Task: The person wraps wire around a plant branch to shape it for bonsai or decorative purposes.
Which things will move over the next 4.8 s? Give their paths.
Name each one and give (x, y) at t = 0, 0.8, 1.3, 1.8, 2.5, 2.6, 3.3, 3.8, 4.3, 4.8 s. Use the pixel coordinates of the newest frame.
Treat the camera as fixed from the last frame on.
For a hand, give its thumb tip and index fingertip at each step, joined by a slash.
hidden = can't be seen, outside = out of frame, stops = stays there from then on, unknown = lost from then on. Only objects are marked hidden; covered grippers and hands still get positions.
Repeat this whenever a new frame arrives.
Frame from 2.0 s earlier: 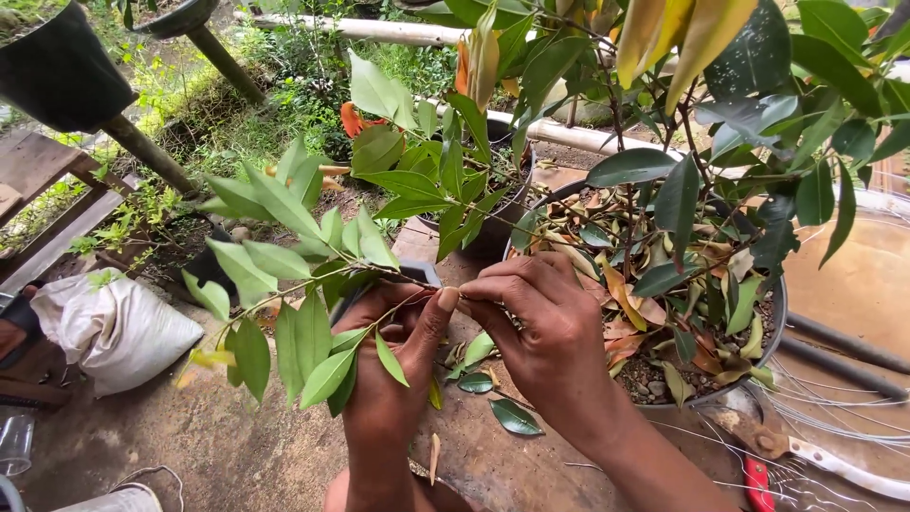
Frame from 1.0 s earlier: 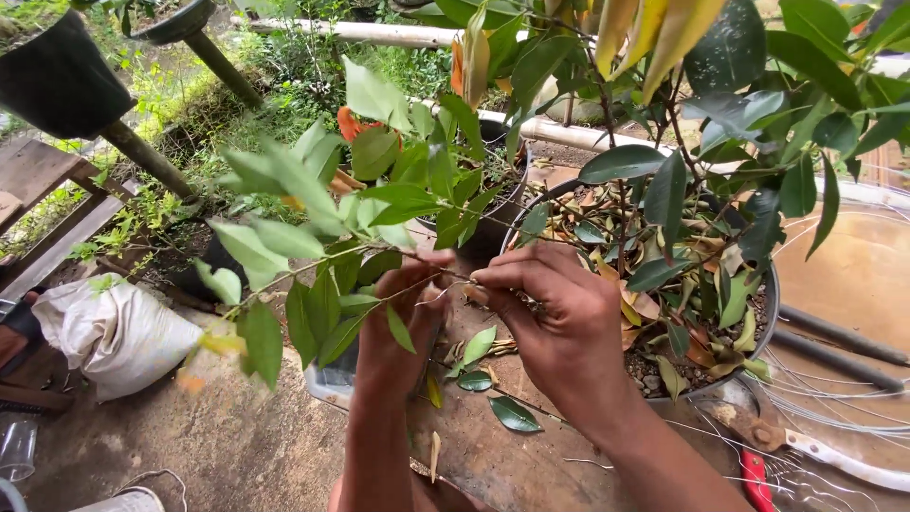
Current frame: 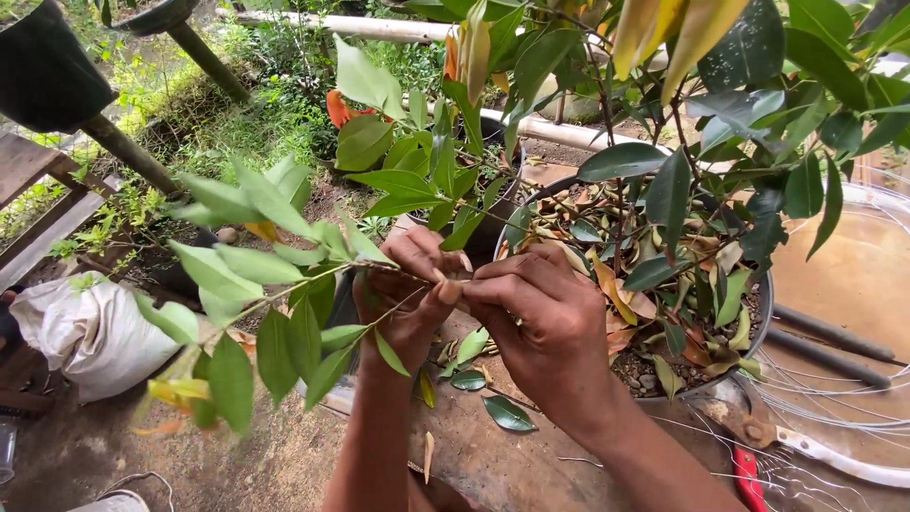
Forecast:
thin leafy branch with orange tips: (330, 270) (328, 306) (331, 315) (336, 294) (329, 255) (337, 257) (328, 291) (325, 311) (322, 293) (343, 311)
left hand: (455, 289)/(434, 281) (453, 315)/(469, 278) (466, 309)/(460, 280) (446, 298)/(423, 283) (420, 310)/(389, 253) (407, 288)/(404, 258) (433, 320)/(446, 273) (423, 306)/(430, 303) (410, 290)/(435, 286) (445, 269)/(413, 274)
right hand: (460, 300)/(464, 293) (472, 304)/(466, 294) (472, 305)/(470, 293) (473, 293)/(475, 285) (472, 290)/(472, 275) (472, 291)/(465, 278) (470, 309)/(460, 294) (470, 315)/(460, 297) (472, 299)/(467, 286) (472, 292)/(471, 282)

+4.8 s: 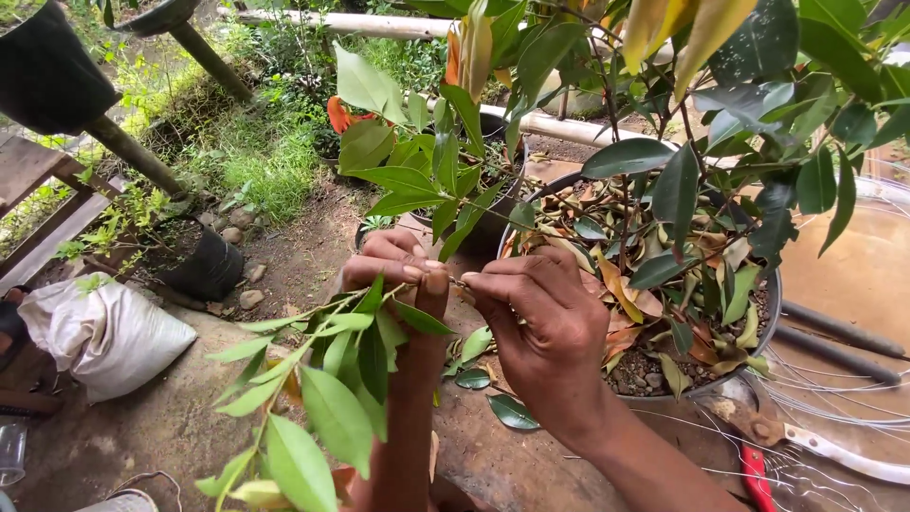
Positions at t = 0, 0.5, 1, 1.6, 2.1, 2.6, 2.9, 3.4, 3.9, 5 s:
thin leafy branch with orange tips: (341, 313) (320, 308) (334, 264) (379, 273) (375, 274) (374, 284) (411, 353) (454, 361) (408, 206) (385, 309)
thin silver wire piece: (454, 280) (450, 286) (468, 310) (524, 312) (511, 310) (526, 309) (537, 306) (557, 291) (550, 258) (500, 308)
left hand: (444, 269)/(412, 275) (428, 269)/(404, 268) (455, 292)/(427, 220) (517, 325)/(505, 285) (520, 322)/(516, 293) (544, 311)/(538, 310) (570, 295)/(565, 299) (598, 264)/(602, 270) (569, 265)/(567, 256) (546, 318)/(506, 282)
right hand: (472, 292)/(471, 282) (466, 296)/(463, 285) (516, 310)/(505, 280) (641, 358)/(629, 317) (555, 327)/(562, 305) (564, 309)/(578, 300) (575, 298)/(583, 292) (585, 288)/(592, 275) (610, 340)/(601, 296) (569, 335)/(569, 306)

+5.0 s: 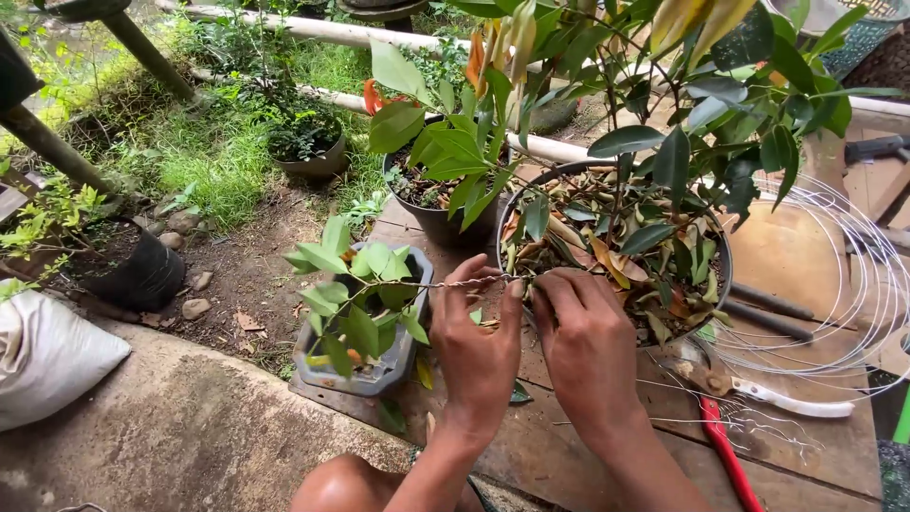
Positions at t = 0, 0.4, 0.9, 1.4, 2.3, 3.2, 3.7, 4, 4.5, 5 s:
thin leafy branch with orange tips: (377, 284) (376, 276) (375, 250) (398, 150) (378, 193) (373, 224) (421, 165) (441, 137) (409, 171) (386, 197)
thin silver wire piece: (481, 280) (499, 270) (502, 264) hidden hidden (501, 261) (516, 271) (523, 272) (524, 275) (503, 262)
left hand: (520, 286)/(486, 257) (537, 275)/(521, 246) (537, 264)/(523, 227) (518, 275)/(513, 214) (542, 276)/(529, 190) (512, 266)/(507, 281) (515, 251)/(514, 268) (529, 252)/(521, 269) (524, 269)/(529, 266) (477, 292)/(481, 253)
right hand: (540, 301)/(539, 275) (539, 293)/(546, 268) (543, 279)/(539, 277) (535, 278)/(539, 284) (549, 287)/(555, 280) (524, 284)/(527, 274) (532, 281)/(526, 287) (537, 283)/(528, 290) (537, 286)/(540, 276) (589, 308)/(586, 282)

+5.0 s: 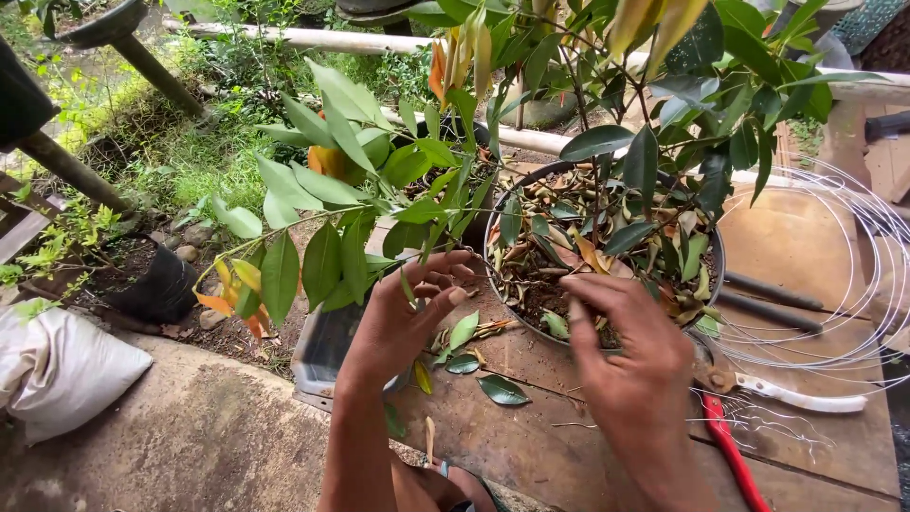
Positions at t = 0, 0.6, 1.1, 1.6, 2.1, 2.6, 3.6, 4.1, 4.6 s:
thin leafy branch with orange tips: (370, 208) (368, 204) (368, 203) (367, 200) (365, 189) (377, 200) (374, 200) (376, 232) (375, 214)
thin silver wire piece: (491, 266) (494, 262) (477, 247) (467, 235) (466, 228) (470, 226) (477, 235) (475, 236) (481, 242)
left hand: (465, 298)/(468, 258) (491, 278)/(491, 264) (494, 273)/(495, 259) (472, 256)/(455, 233) (483, 248)/(466, 229) (485, 248)/(466, 225) (474, 255)/(457, 226) (479, 254)/(456, 235) (483, 255)/(472, 234)
right hand: (576, 310)/(571, 283) (522, 299)/(520, 266) (476, 260)/(479, 206) (475, 241)/(473, 218) (486, 250)/(466, 221) (483, 255)/(475, 212) (486, 263)/(475, 214) (488, 255)/(475, 227) (493, 266)/(485, 262)

